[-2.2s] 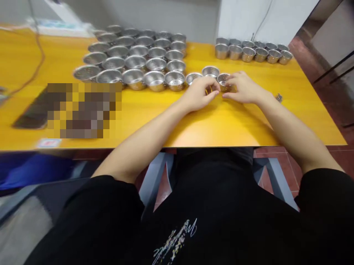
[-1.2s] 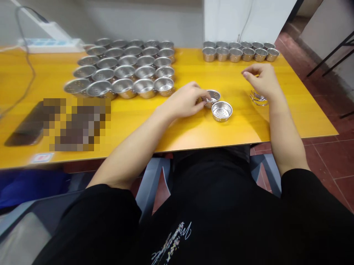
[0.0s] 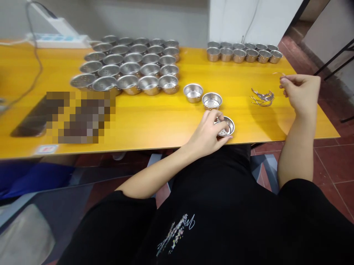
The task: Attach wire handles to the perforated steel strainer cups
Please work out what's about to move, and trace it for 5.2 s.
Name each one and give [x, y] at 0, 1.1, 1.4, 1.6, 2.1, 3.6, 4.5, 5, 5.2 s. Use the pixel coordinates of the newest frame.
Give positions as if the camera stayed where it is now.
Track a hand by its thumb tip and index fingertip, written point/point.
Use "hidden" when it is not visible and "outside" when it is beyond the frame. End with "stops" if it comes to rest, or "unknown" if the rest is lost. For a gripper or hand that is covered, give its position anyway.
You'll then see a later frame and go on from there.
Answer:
perforated steel strainer cup: [225, 127] [216, 120] [214, 117] [212, 115] [215, 118] [217, 121] stops
curved wire handle: [280, 74] [242, 89] [242, 84] [241, 85] [230, 106] [227, 115] stops
left hand: [229, 135]/[226, 132] [224, 131]/[212, 102] [223, 125]/[204, 94] [221, 128]/[204, 102] [223, 134]/[214, 104] [226, 139]/[221, 105] stops
right hand: [281, 81]/[277, 80] [236, 89]/[237, 94] [240, 81]/[236, 97] [242, 85]/[238, 96] [233, 104]/[229, 109] [231, 116]/[235, 125] [229, 120]/[242, 123] stops

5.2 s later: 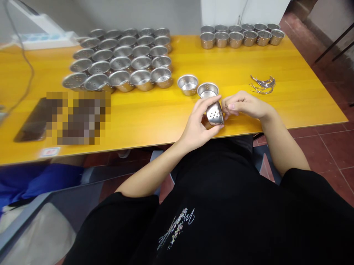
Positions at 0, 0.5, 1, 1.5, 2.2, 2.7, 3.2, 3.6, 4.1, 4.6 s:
right hand: [226, 109]/[239, 115] [226, 109]/[240, 116] [227, 108]/[239, 118] [222, 112]/[240, 116] [221, 120]/[235, 121] [219, 118]/[235, 119] [220, 117]/[232, 120] [221, 113]/[223, 113] [223, 116]/[221, 118] [218, 115]/[230, 119]

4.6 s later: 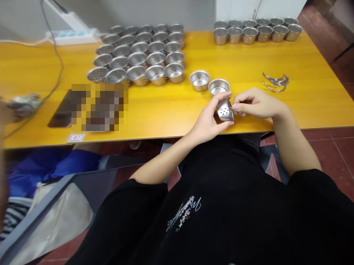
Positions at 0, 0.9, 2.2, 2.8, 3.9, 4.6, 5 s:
curved wire handle: [233, 107] [233, 105] [234, 110] [235, 110] [234, 111] [232, 110] [240, 94]
right hand: [229, 111]/[239, 115] [229, 109]/[244, 116] [229, 116]/[242, 120] [233, 115]/[237, 120] [231, 118]/[233, 123] [232, 117]/[237, 122] [244, 94]/[246, 109]

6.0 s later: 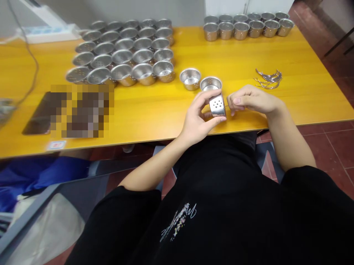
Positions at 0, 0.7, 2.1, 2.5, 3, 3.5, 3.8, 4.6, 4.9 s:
left hand: [226, 123]/[220, 92] [228, 126]/[223, 94] [226, 126]/[219, 92] [225, 126]/[219, 92] [227, 127]/[223, 97] [227, 128]/[224, 99] [226, 129]/[224, 100] [226, 128]/[222, 96] [224, 127]/[218, 92]
right hand: [231, 103]/[245, 110] [230, 107]/[241, 113] [230, 105]/[246, 109] [228, 107]/[240, 116] [226, 111]/[238, 117] [225, 112]/[233, 118] [224, 114]/[233, 119] [227, 110]/[234, 112] [224, 100]/[228, 96]

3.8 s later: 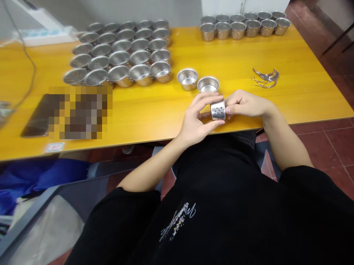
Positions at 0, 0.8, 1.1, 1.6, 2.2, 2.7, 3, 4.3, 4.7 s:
perforated steel strainer cup: [218, 110] [216, 107] [215, 105] [211, 103] [214, 105] [213, 104] [211, 100] stops
curved wire handle: [226, 108] [225, 103] [223, 100] [220, 107] [222, 109] [221, 104] [217, 98] [218, 99] [212, 98]
left hand: [224, 128]/[222, 100] [224, 128]/[219, 96] [221, 127]/[215, 92] [218, 124]/[210, 90] [221, 125]/[217, 93] [220, 118]/[217, 91] [216, 114]/[215, 89] [214, 109]/[208, 89] [205, 101]/[205, 88]
right hand: [221, 114]/[230, 119] [224, 110]/[231, 112] [220, 100]/[225, 96] [222, 118]/[221, 116] [220, 118]/[223, 118] [218, 107]/[222, 110] [217, 100]/[218, 102] [260, 53]/[245, 78] [212, 114]/[205, 69]

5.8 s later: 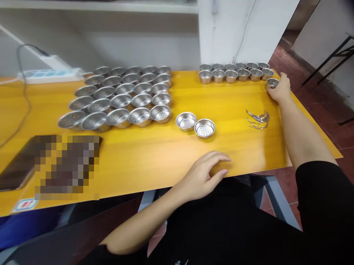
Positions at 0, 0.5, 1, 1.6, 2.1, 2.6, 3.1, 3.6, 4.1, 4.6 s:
left hand: [226, 170]/[229, 163] [222, 172]/[226, 170] [220, 178]/[221, 184] [225, 179]/[227, 182] [217, 173]/[211, 180] [212, 174]/[206, 182] [226, 181]/[216, 187] [219, 176]/[213, 184] [219, 173]/[212, 181] [221, 177]/[215, 184]
right hand: [267, 92]/[280, 74] [265, 90]/[279, 73] [239, 94]/[240, 72] [213, 127]/[207, 107] [210, 132]/[202, 113] [244, 105]/[242, 106] [241, 97]/[243, 99] [226, 94]/[227, 93] [245, 115]/[248, 112] [251, 127]/[251, 127]

